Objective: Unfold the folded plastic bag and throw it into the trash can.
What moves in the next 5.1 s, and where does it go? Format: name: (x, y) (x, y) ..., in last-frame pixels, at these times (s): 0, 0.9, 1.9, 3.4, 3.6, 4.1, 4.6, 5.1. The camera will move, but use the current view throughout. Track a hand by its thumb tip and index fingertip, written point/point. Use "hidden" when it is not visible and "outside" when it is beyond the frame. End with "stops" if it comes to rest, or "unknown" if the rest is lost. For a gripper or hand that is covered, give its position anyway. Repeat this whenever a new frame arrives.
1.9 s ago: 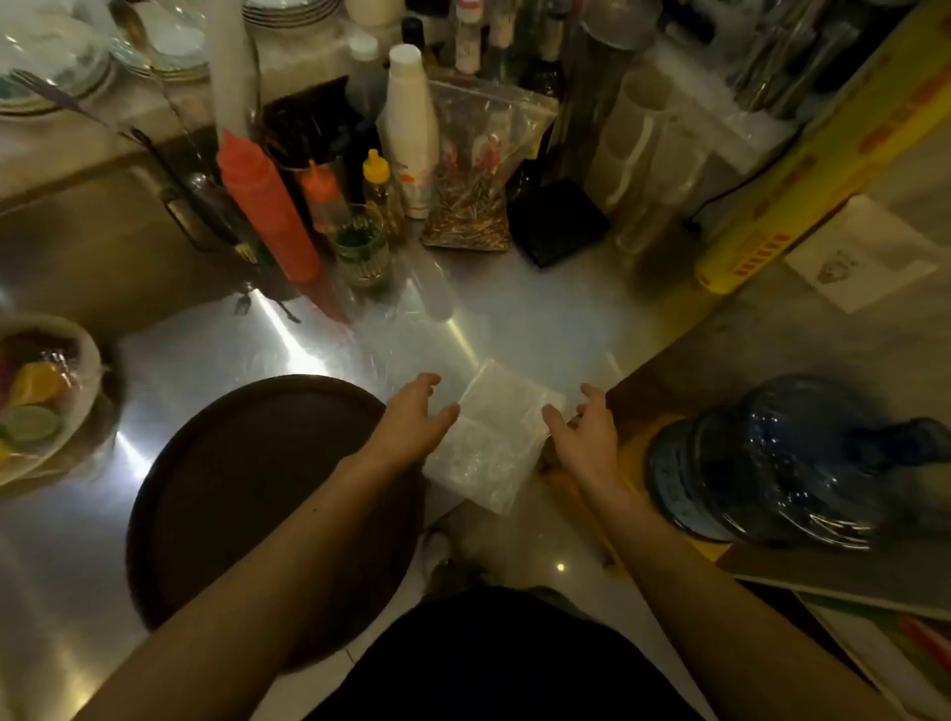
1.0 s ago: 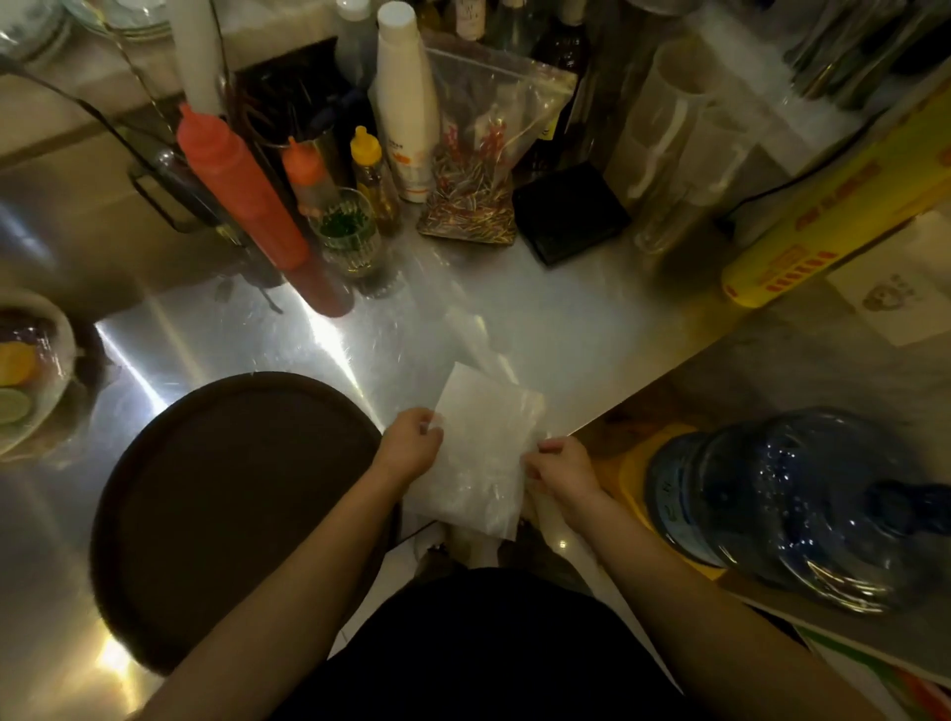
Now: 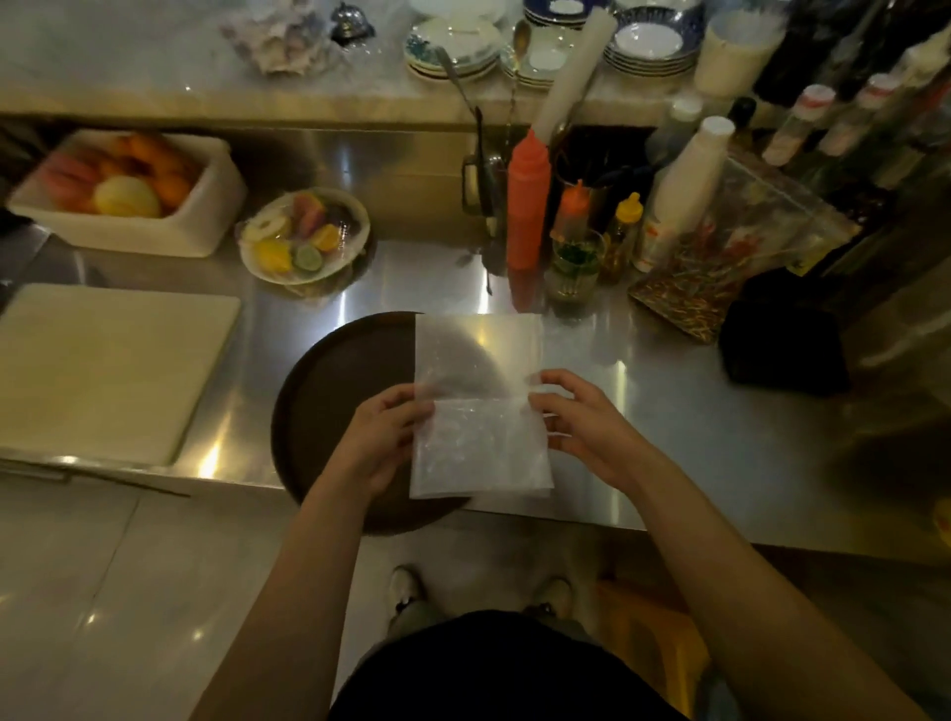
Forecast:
clear plastic bag: (478, 404) (380, 395) (391, 332) (198, 421) (158, 482) (207, 710) outside outside
left hand: (421, 402)/(431, 393) (297, 368)/(292, 355) (318, 334)/(322, 291) (82, 527)/(70, 493) (49, 605)/(28, 581) outside outside outside
right hand: (519, 395)/(513, 381) (421, 364)/(420, 337) (415, 291)/(421, 263) (158, 442)/(147, 400) (121, 501)/(92, 467) (209, 697)/(169, 693) outside outside

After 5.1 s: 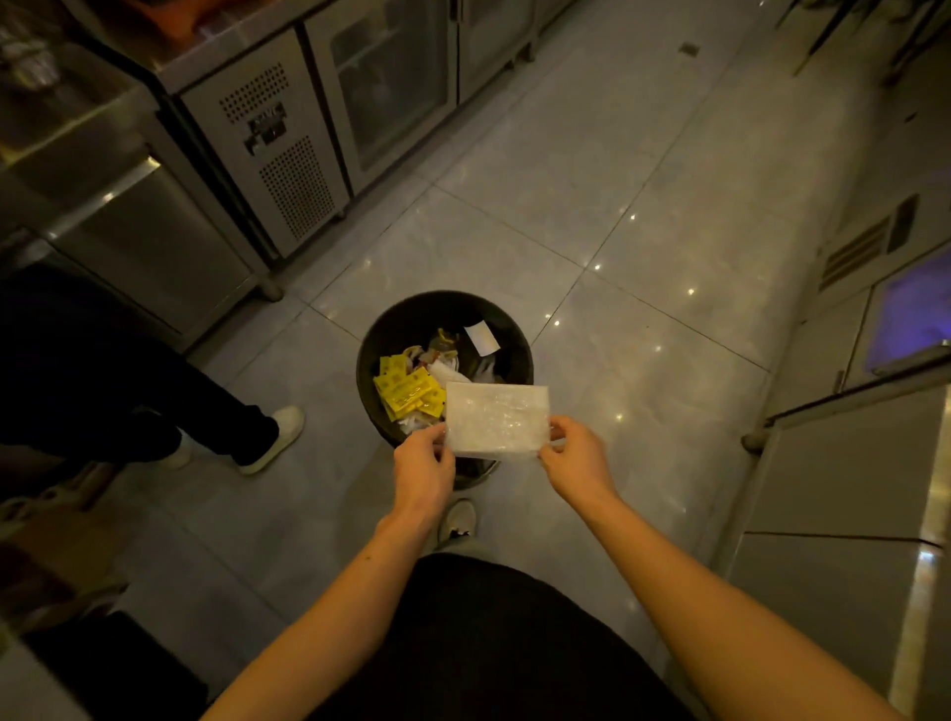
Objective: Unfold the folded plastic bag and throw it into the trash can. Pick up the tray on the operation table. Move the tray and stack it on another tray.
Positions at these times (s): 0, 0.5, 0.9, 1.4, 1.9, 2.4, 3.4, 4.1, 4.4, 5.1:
clear plastic bag: (498, 419) (477, 389) (462, 381) (462, 381) (462, 381) hidden hidden hidden hidden hidden
left hand: (448, 445)/(453, 422) (429, 392)/(425, 371) (440, 391)/(422, 373) (550, 373)/(542, 351) (891, 536)/(891, 509) outside outside outside outside outside
right hand: (541, 442)/(539, 424) (511, 391)/(509, 378) (524, 394)/(532, 378) (611, 392)/(631, 372) outside outside outside outside outside outside

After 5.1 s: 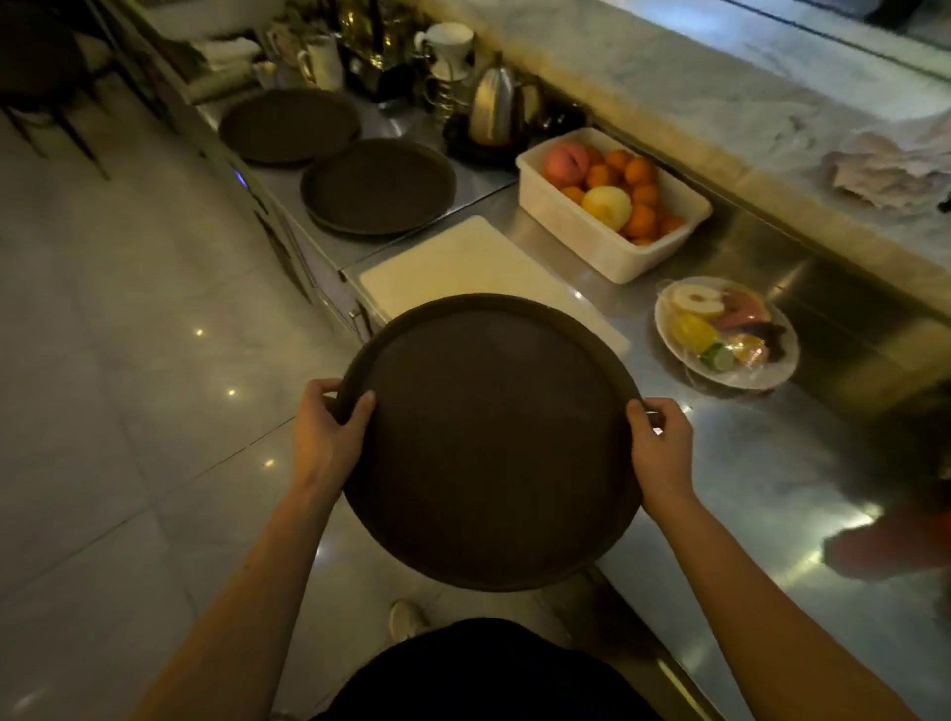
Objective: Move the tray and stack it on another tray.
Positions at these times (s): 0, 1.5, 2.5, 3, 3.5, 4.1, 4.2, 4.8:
round dark brown tray: (492, 442) (364, 254) (340, 208) (366, 201) (380, 197) (377, 193) (375, 194) (371, 187)
left hand: (361, 388)/(339, 381) (238, 193)/(255, 191) (263, 150)/(274, 153) (303, 137)/(312, 139) (332, 136)/(339, 139) stops
right hand: (627, 399)/(624, 400) (454, 198)/(438, 202) (407, 173)/(396, 174) (425, 190)/(432, 194) (431, 202)/(438, 205) (431, 204)/(433, 209) (431, 204)/(434, 209) (424, 201)/(433, 206)

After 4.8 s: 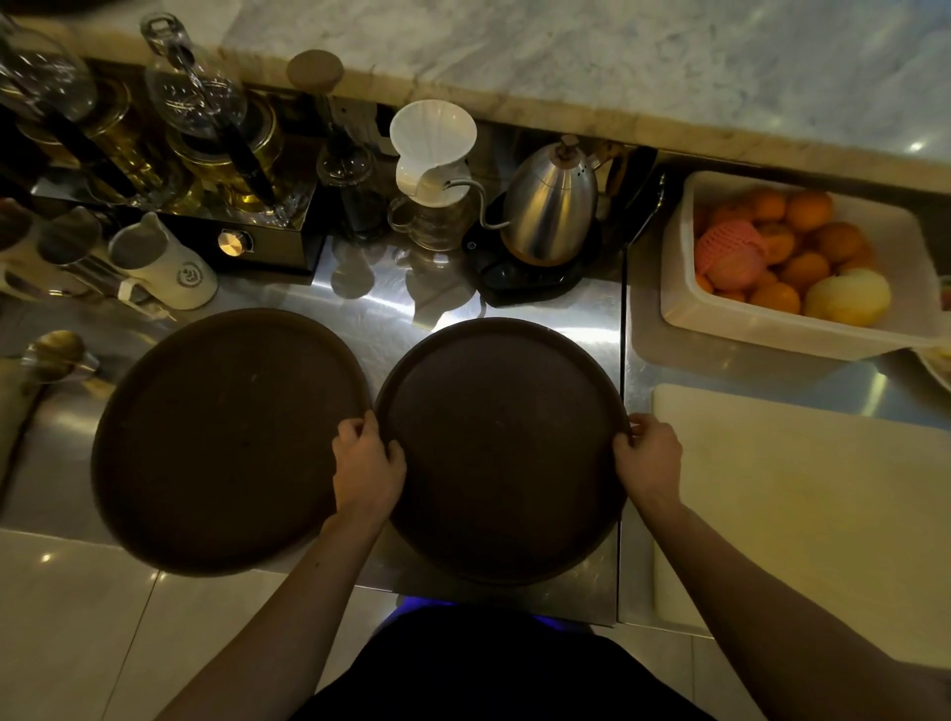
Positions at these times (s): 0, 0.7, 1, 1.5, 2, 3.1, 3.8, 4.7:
round dark brown tray: (232, 442) (232, 442) (232, 442) (232, 442) (244, 438) (212, 447) (374, 431) (473, 466)
left hand: (395, 437)/(376, 413) (366, 414)/(352, 392) (292, 448)/(279, 427) (143, 573)/(131, 562) (85, 546)/(76, 551) (12, 515)/(20, 525) (211, 425)/(206, 439) (352, 415)/(348, 416)
right hand: (625, 434)/(623, 423) (541, 405)/(560, 379) (470, 402)/(482, 368) (351, 412)/(350, 374) (317, 363)/(327, 330) (316, 350)/(320, 339) (529, 391)/(532, 376) (612, 480)/(614, 467)

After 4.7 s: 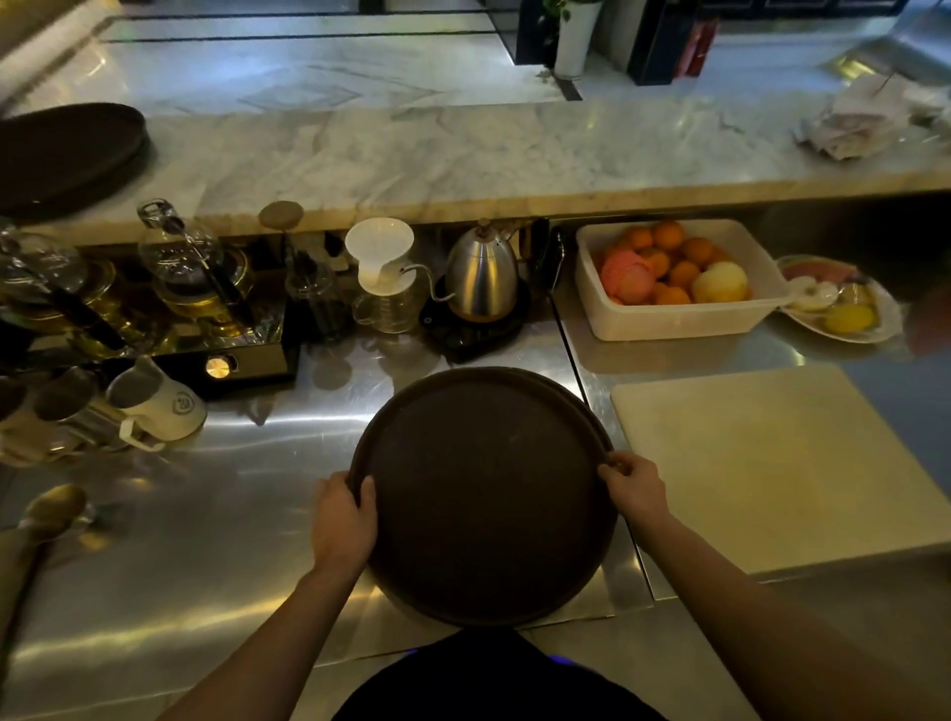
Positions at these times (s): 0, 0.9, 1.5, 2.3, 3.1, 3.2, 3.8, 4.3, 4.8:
round dark brown tray: (483, 498) (489, 498) (504, 491) (500, 479) (499, 486) (497, 483) (477, 448) (381, 421) (84, 372)
left hand: (367, 474)/(361, 481) (381, 483)/(376, 485) (398, 478)/(391, 481) (393, 465)/(388, 458) (366, 446)/(378, 467) (358, 442)/(374, 462) (306, 423)/(342, 422) (135, 427)/(174, 411) outside
right hand: (602, 468)/(601, 459) (601, 483)/(597, 469) (609, 469)/(607, 461) (608, 460)/(606, 449) (607, 427)/(610, 456) (610, 427)/(610, 455) (609, 374)/(598, 377) (519, 312)/(504, 306) (271, 235)/(262, 236)

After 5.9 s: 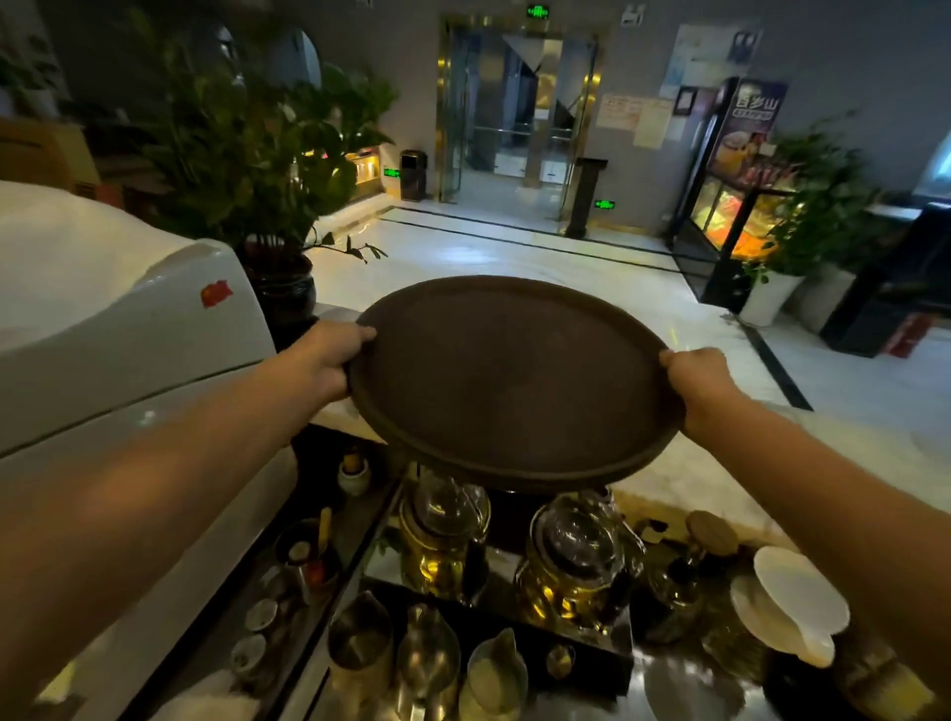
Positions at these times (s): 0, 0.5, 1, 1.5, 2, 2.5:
round dark brown tray: (514, 381) (471, 340) (445, 372) (438, 383) (442, 382) (442, 372)
left hand: (373, 331)/(381, 335) (373, 316)/(373, 316) (364, 342)/(367, 342) (362, 352)/(366, 351) stops
right hand: (663, 354)/(666, 356) (573, 324)/(581, 326) (542, 361)/(536, 366) (539, 368)/(535, 370) (536, 367)/(540, 367) (524, 371)/(534, 367)

